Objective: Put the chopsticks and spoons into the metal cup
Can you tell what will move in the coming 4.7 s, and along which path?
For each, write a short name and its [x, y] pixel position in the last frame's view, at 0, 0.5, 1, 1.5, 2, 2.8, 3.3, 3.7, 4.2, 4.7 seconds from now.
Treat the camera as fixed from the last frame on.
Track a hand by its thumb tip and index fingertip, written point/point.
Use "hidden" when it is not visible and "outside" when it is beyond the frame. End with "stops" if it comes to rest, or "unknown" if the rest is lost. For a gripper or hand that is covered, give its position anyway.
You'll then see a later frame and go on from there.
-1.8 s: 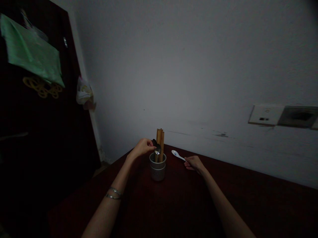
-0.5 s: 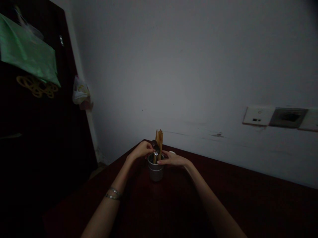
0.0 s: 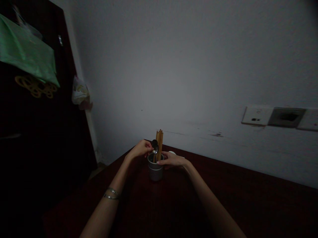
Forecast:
large metal spoon: [155, 152] [152, 146] [156, 138] [169, 139] [169, 158] [167, 167] [166, 162] [166, 162] [166, 162] [170, 166]
left hand: [154, 149]/[151, 152] [148, 137]/[146, 140] [148, 129]/[146, 133] [152, 131]/[153, 133] [147, 137]/[148, 141] [154, 153]/[156, 152] [155, 152]/[155, 152] stops
right hand: [158, 163]/[154, 156] [159, 160]/[155, 152] [166, 141]/[163, 141] [168, 142]/[165, 143] [165, 158]/[168, 163] [164, 166]/[168, 168] [166, 167]/[169, 165] [166, 167]/[169, 166] [167, 165]/[171, 163] unknown

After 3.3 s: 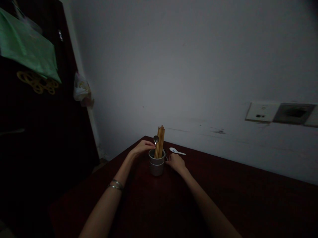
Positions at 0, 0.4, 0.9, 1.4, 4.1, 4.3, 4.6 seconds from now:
long slim metal spoon: [156, 145] [156, 145] [156, 145] [155, 145] [151, 146] [148, 149] [148, 149]
left hand: [156, 148]/[155, 148] [155, 149]/[155, 149] [155, 149]/[155, 148] [155, 149]/[154, 149] [152, 146]/[152, 144] [149, 137]/[151, 134] [153, 137]/[154, 136]

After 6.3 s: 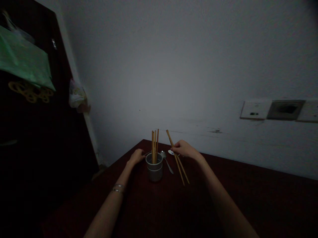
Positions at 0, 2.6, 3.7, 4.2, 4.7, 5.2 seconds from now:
long slim metal spoon: [147, 154] [134, 164] stops
wooden chopstick: [178, 157] [185, 184] [187, 176] stops
wooden chopstick: [176, 159] [174, 182] stops
wooden chopstick: hidden hidden hidden [153, 147] [154, 146] [133, 129]
wooden chopstick: hidden hidden hidden [155, 147] [155, 146] [135, 130]
wooden chopstick: hidden hidden hidden [157, 146] [163, 146] [166, 144]
left hand: [146, 157]/[145, 156] [131, 172]/[131, 170] [154, 145]/[155, 145] [156, 149]/[157, 149] [156, 147]/[158, 147] [132, 124]/[133, 123]
right hand: [171, 150]/[175, 154] [179, 178]/[182, 176] [166, 146]/[165, 146] [158, 147]/[157, 142] [157, 148]/[157, 146] [161, 142]/[162, 140]

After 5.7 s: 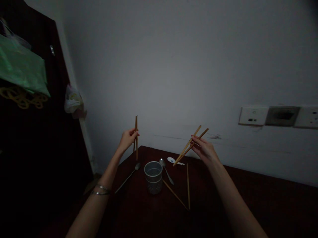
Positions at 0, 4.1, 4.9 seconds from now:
metal cup: [154, 178] hidden [126, 155]
wooden chopstick: [136, 136] [152, 157] [152, 157]
wooden chopstick: [137, 138] outside outside
wooden chopstick: [187, 145] outside outside
wooden chopstick: [192, 146] outside outside
right hand: [192, 139]/[192, 137] [170, 217]/[167, 203] [172, 210]/[170, 195]

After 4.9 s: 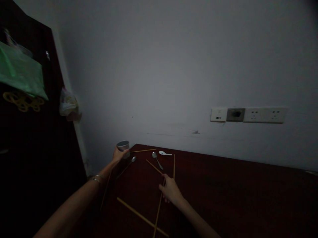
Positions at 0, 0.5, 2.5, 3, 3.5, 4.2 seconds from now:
metal cup: [124, 149] [140, 150] hidden [146, 142] stops
wooden chopstick: [159, 208] [158, 205] [162, 189] [158, 198] [138, 177] [147, 178]
left hand: [129, 149]/[122, 145] [144, 151]/[138, 145] unknown
right hand: [161, 185]/[160, 176] [160, 187]/[161, 176] [160, 186]/[157, 183] [159, 186]/[157, 183] [151, 171]/[151, 171] [176, 169]/[174, 170]

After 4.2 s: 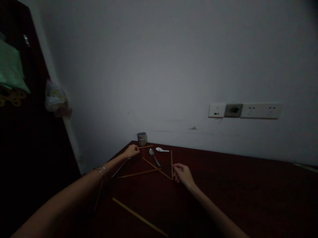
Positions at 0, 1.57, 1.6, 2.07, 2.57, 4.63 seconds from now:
large metal spoon: [155, 157] [155, 157] [155, 159] [154, 158] hidden [162, 177]
right hand: [173, 167]/[171, 167] [180, 171]/[177, 171] [180, 171]/[177, 171] [180, 172]/[176, 172] stops

